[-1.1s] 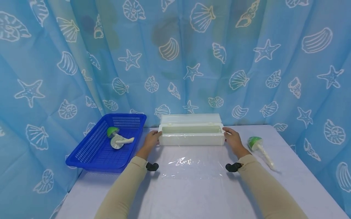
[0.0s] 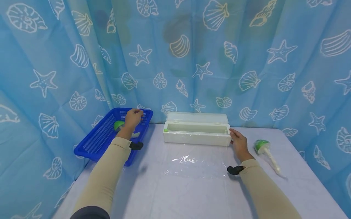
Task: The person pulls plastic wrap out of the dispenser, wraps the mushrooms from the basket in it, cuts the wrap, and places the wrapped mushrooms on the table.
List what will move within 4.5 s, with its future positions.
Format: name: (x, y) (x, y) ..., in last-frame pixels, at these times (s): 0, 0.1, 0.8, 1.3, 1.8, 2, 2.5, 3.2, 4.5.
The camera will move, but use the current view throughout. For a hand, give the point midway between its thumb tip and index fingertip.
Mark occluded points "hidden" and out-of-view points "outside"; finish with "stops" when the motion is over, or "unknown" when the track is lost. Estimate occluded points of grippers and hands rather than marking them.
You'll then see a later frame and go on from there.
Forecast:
green-capped toy mushroom: (133, 135) (133, 135) (130, 136) (128, 136) (127, 123) (128, 120) (136, 115) (158, 117) (199, 147)
left hand: (146, 111) (142, 113) (134, 129) (133, 134) (130, 125) (131, 120) (139, 114) (160, 116) (196, 146)

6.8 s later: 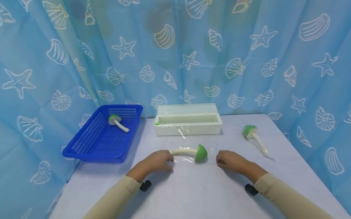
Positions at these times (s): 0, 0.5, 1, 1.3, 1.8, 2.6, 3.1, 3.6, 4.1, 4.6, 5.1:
green-capped toy mushroom: (194, 153) (194, 153) (194, 153) (193, 141) (193, 141) (193, 141) (192, 136) (192, 133) stops
clear plastic wrap sheet: (192, 156) (192, 151) (189, 145) (190, 139) (188, 141) (189, 140) (189, 134) (189, 134) stops
left hand: (176, 164) (167, 158) (167, 144) (169, 140) (171, 145) (172, 143) (170, 137) (171, 135) (170, 132) (172, 132) (176, 132)
right hand: (219, 162) (220, 160) (216, 144) (214, 139) (209, 143) (211, 142) (213, 133) (209, 130) (208, 129) (206, 127) (201, 130)

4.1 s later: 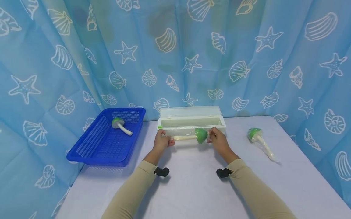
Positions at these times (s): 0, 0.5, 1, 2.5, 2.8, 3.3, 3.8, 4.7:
green-capped toy mushroom: (194, 137) (193, 135) (193, 135) (192, 105) (193, 101) (193, 96) (194, 100) (195, 142)
clear plastic wrap sheet: (191, 136) (190, 135) (190, 135) (189, 110) (190, 107) (190, 103) (190, 105) (191, 141)
left hand: (172, 135) (174, 135) (178, 135) (177, 103) (177, 98) (177, 94) (176, 98) (177, 141)
right hand: (211, 133) (209, 130) (204, 133) (205, 106) (205, 101) (206, 97) (208, 100) (206, 138)

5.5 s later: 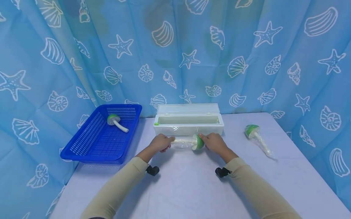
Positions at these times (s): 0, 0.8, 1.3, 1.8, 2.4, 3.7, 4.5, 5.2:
green-capped toy mushroom: (190, 142) (191, 137) (190, 139) (189, 139) (189, 137) (177, 142) stops
clear plastic wrap sheet: (188, 140) (188, 136) (187, 138) (187, 138) (186, 136) (175, 141) stops
left hand: (175, 141) (175, 138) (174, 138) (172, 137) (172, 137) (161, 120) (165, 125) (164, 126)
right hand: (204, 140) (203, 135) (204, 135) (204, 136) (204, 136) (209, 126) (181, 121) (163, 127)

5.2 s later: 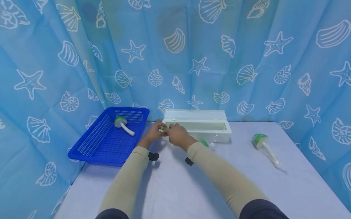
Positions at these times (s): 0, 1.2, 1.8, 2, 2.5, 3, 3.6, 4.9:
right hand: (170, 131) (172, 130) (181, 130) (186, 130) (199, 131) (214, 131) (230, 132) (211, 134)

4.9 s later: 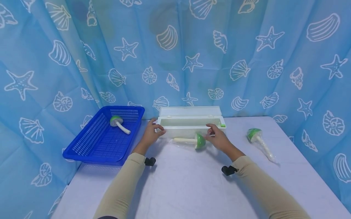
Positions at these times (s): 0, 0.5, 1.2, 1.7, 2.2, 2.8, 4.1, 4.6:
clear plastic wrap sheet: (189, 140) (191, 139) (193, 139) (197, 138) (200, 140) (205, 142) (214, 139) (216, 138)
left hand: (167, 130) (167, 133) (185, 146) (184, 139) (185, 141) (192, 142) (196, 153) (196, 151)
right hand: (206, 130) (203, 136) (201, 135) (202, 137) (202, 144) (204, 124) (199, 132) (198, 132)

